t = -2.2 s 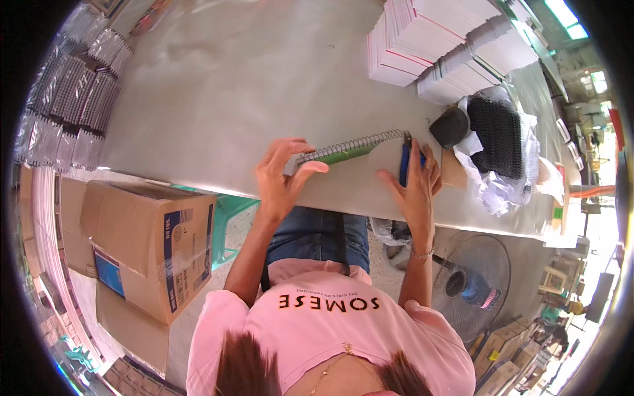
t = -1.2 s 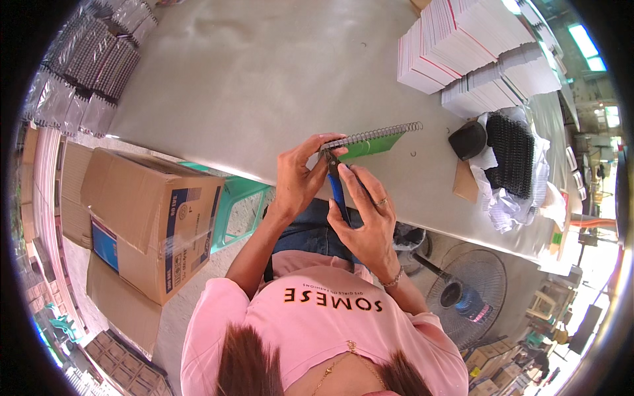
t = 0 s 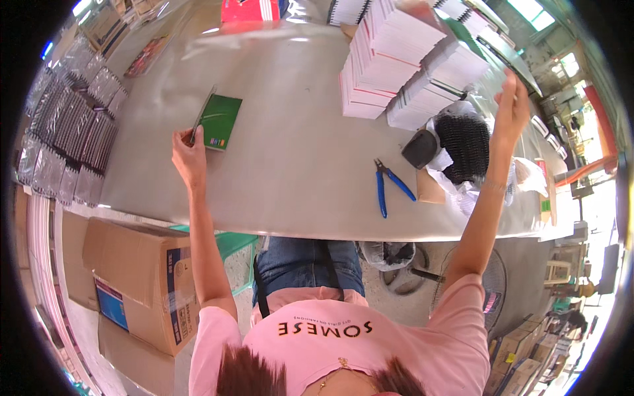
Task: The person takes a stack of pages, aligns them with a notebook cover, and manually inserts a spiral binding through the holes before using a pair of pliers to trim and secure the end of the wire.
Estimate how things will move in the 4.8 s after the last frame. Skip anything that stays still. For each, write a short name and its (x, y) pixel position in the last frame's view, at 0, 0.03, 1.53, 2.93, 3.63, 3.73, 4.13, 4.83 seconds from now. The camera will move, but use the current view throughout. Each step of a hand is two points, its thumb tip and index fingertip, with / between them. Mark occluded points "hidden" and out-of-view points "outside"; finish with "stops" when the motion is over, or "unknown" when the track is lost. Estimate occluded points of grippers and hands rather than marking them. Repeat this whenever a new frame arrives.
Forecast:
green spiral notebook: hidden hidden (375, 153) (304, 173) stops
black spiral coil: hidden hidden hidden (511, 152) (363, 174) stops
left hand: (199, 126)/(190, 130) (199, 128)/(189, 131) (346, 149)/(357, 139) (340, 180)/(318, 168) (340, 179)/(320, 167) (340, 179)/(320, 168) (343, 180)/(319, 167) (336, 178)/(319, 165)
right hand: (506, 78)/(500, 72) (508, 68)/(499, 65) (443, 153)/(445, 134) (524, 168)/(526, 158) (354, 181)/(356, 170) (354, 179)/(357, 168) (356, 177)/(356, 167) (352, 176)/(352, 166)

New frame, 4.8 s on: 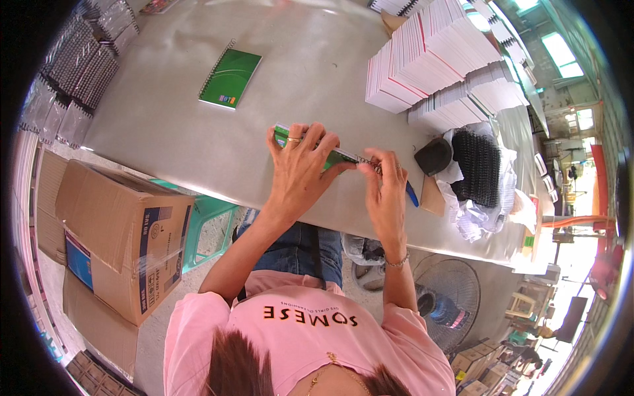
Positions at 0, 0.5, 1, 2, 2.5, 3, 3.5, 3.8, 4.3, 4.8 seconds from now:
green spiral notebook: (315, 148) (320, 151) (317, 149) (304, 158) (308, 159) (305, 158) (307, 160) (307, 161) (318, 154) (322, 152)
black rounded pad: (433, 156) (433, 156) (433, 156) (351, 169) (369, 172) (354, 162) (347, 155) (346, 153) (383, 126) (383, 134)
black spiral coil: (374, 164) (372, 159) (368, 162) (365, 203) (345, 182) (331, 173) (327, 169) (321, 165) (327, 149) (331, 145)
left hand: (347, 165)/(333, 147) (332, 155)/(324, 122) (332, 159)/(309, 126) (317, 173)/(293, 134) (316, 175)/(296, 123) (318, 176)/(294, 107) (318, 177)/(301, 112) (316, 178)/(302, 115) (322, 160)/(301, 120) (303, 143)/(305, 134)
right hand: (365, 167)/(367, 156) (359, 160)/(363, 149) (350, 162)/(351, 155) (353, 200)/(351, 169) (377, 207)/(367, 178) (360, 188)/(362, 172) (356, 189)/(357, 170) (346, 185)/(351, 168) (374, 142)/(396, 123) (393, 199)/(417, 182)

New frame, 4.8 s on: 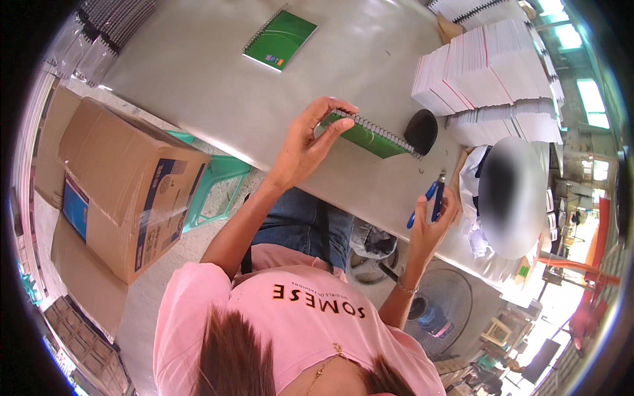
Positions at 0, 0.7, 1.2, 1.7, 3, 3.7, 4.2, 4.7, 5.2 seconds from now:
green spiral notebook: (367, 136) (369, 136) (369, 137) (318, 56) (284, 41) stops
green spiral notebook: hidden hidden hidden hidden hidden (550, 103) (585, 134) (406, 151) (358, 140)
blue-handled pliers: (432, 195) (342, 157) (340, 182) (414, 177) (422, 186) stops
black spiral coil: (377, 131) (374, 126) (375, 123) (343, 43) (301, 52) stops
left hand: (349, 123)/(352, 113) (335, 125)/(346, 114) (332, 131)/(345, 118) (290, 31)/(303, 11) (272, 70)/(280, 38) (272, 69)/(275, 23) (434, 96)/(484, 41) (384, 130)/(397, 132) (358, 148)/(366, 132)
right hand: (418, 198)/(444, 187) (333, 176)/(358, 148) (354, 174)/(341, 165) (422, 180)/(427, 171) (575, 140)/(555, 132) (555, 121)/(549, 118) (584, 154)/(589, 155) (524, 200)/(531, 196) (506, 212)/(510, 213)

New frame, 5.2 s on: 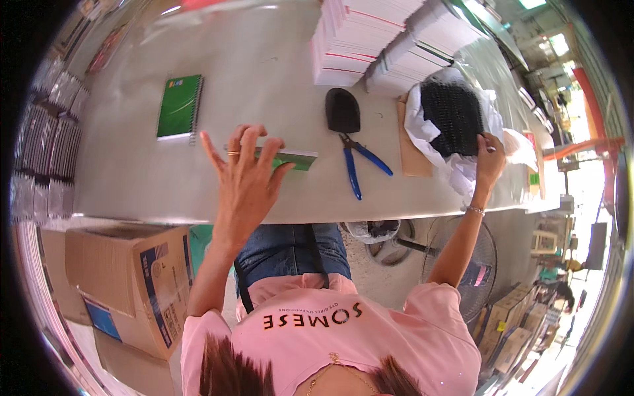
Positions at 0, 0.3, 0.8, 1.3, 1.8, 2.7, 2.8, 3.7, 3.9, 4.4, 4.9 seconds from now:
black rounded pad: (343, 110) (343, 110) (343, 110) (343, 110) (343, 110) (329, 125) (332, 137) (331, 172) (332, 161) (320, 181) (313, 183)
black spiral coil: hidden (498, 111) (372, 159) (349, 157) (345, 152) (339, 183) (334, 181) (357, 198) (337, 187) (354, 205) (296, 173)
left hand: (281, 164)/(277, 147) (315, 168)/(286, 149) (315, 162)/(287, 148) (314, 164)/(289, 146) (301, 156)/(275, 128) (291, 169)/(250, 141) (292, 171)/(250, 142) (300, 173)/(257, 131) (298, 174)/(250, 126) (297, 178)/(249, 124) (297, 185)/(253, 130)
right hand: (480, 136)/(485, 134) (498, 135)/(501, 127) (363, 156)/(368, 121) (338, 163)/(334, 147) (329, 154)/(331, 146) (335, 155)/(329, 126) (345, 159)/(326, 139) (358, 188)/(341, 168) (360, 185)/(346, 167) (343, 205)/(332, 184) (351, 222)/(333, 196)

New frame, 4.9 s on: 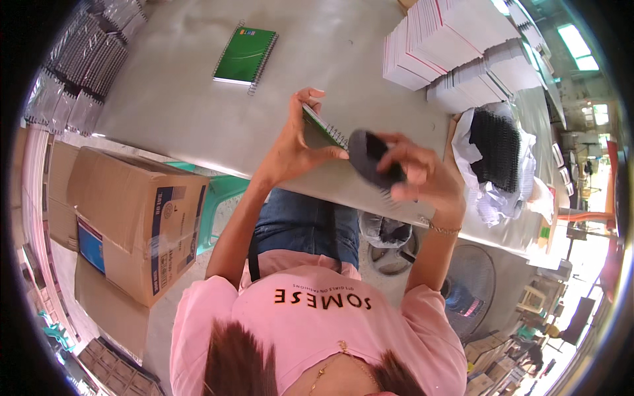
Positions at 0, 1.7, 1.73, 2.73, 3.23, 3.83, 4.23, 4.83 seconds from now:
green spiral notebook: (329, 131) (354, 129) (353, 129) (327, 98) (244, 49) stops
green spiral notebook: hidden hidden hidden hidden hidden hidden (522, 43) (400, 141)
blue-handled pliers: hidden (357, 158) (353, 157) (379, 163) (426, 157) stops
black rounded pad: (374, 158) (392, 109) stops
black spiral coil: (349, 148) (364, 121) (364, 121) (335, 75) (226, 36) (227, 43) stops
left hand: (346, 160)/(318, 95) (334, 123)/(336, 109) (333, 123)/(336, 110) (296, 99)/(295, 83) (222, 51)/(209, 57) (224, 60)/(210, 63) (222, 52)/(211, 47) (378, 142)/(400, 123)
right hand: (396, 207)/(385, 179) (347, 180)/(363, 149) (343, 177)/(358, 147) (373, 160)/(375, 142) (486, 137)/(487, 128) (548, 77)/(536, 82) (540, 64)/(532, 69) (452, 153)/(452, 131)

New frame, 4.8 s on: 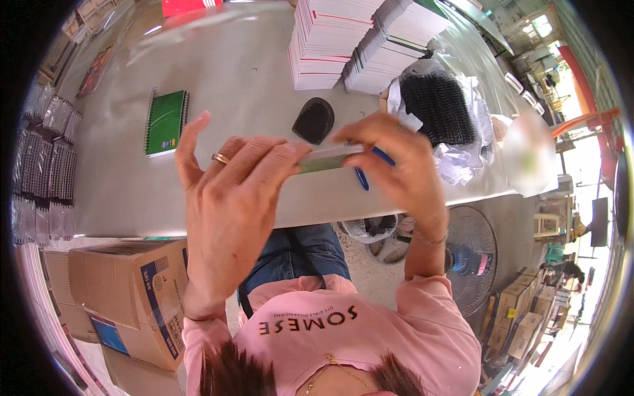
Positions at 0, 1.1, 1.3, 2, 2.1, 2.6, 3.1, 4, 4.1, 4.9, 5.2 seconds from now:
green spiral notebook: (307, 160) (250, 177) stops
black spiral coil: hidden hidden hidden (443, 115) (446, 110) (437, 105) (461, 107) (321, 173) (322, 173) (317, 167) (317, 163)
left hand: (283, 173)/(294, 147) (293, 183)/(265, 167) (291, 183)/(264, 167) (289, 181)/(265, 169) (290, 182)/(266, 168) (290, 181)/(266, 166) (297, 177)/(267, 167) (293, 182)/(272, 171) (295, 183)/(274, 171) (281, 179)/(267, 155) (273, 175)/(231, 144)
right hand: (373, 145)/(363, 123) (445, 115)/(448, 110) (450, 124)/(454, 118) (438, 125)/(445, 121) (446, 122)/(453, 118) (436, 118)/(443, 112) (492, 142)/(487, 130) (307, 178)/(309, 163) (307, 178)/(309, 163) (305, 175)/(304, 164) (301, 168)/(301, 159)

